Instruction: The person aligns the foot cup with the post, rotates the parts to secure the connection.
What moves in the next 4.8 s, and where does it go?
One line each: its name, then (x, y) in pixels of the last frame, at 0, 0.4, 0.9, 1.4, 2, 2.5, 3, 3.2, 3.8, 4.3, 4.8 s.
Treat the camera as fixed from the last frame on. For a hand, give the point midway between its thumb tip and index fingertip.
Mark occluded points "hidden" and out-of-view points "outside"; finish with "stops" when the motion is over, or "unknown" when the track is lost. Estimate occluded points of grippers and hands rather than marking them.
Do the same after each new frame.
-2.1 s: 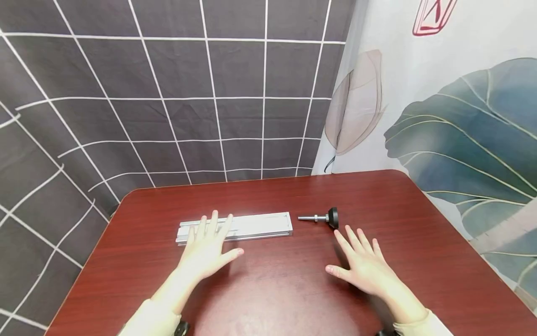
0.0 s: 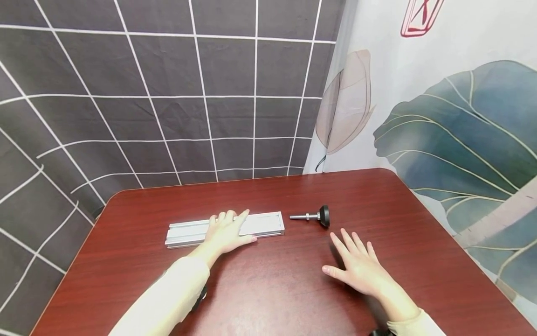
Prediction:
black foot cup with threaded stem: (316, 217) (316, 217) (316, 217) (316, 217) (316, 217) (316, 217) (316, 217) (316, 217) (317, 215) (319, 217) (329, 200)
left hand: (256, 225) (254, 230) (254, 227) (246, 219) (239, 225) (237, 234) (233, 236) stops

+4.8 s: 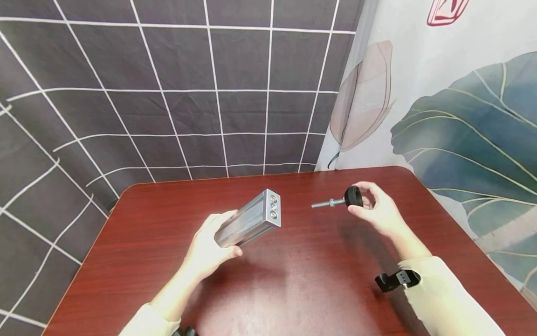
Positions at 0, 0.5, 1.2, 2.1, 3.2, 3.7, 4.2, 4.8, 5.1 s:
silver aluminum post: (235, 227) (240, 230) (238, 236) (239, 240) (236, 245) stops
black foot cup with threaded stem: (343, 200) (341, 196) (329, 202) (334, 210) (331, 219) stops
left hand: (244, 232) (247, 236) (249, 238) (251, 243) (250, 246) stops
right hand: (356, 198) (356, 192) (343, 196) (349, 214) (344, 213) (347, 223) (339, 219) (346, 223) (346, 219)

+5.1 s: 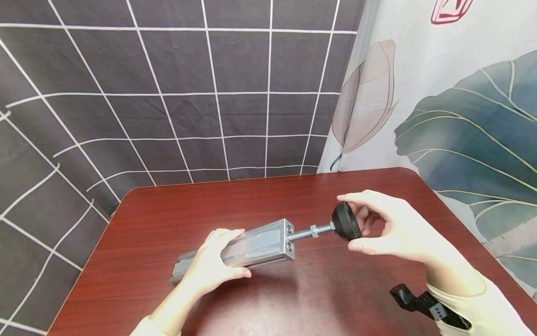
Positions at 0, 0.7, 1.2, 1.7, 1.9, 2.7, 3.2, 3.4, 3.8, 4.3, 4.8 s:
right hand: (348, 224) (352, 232) (342, 224) (339, 223) (340, 228) (341, 229) (342, 236) (343, 234) (347, 234) (348, 228) (353, 236)

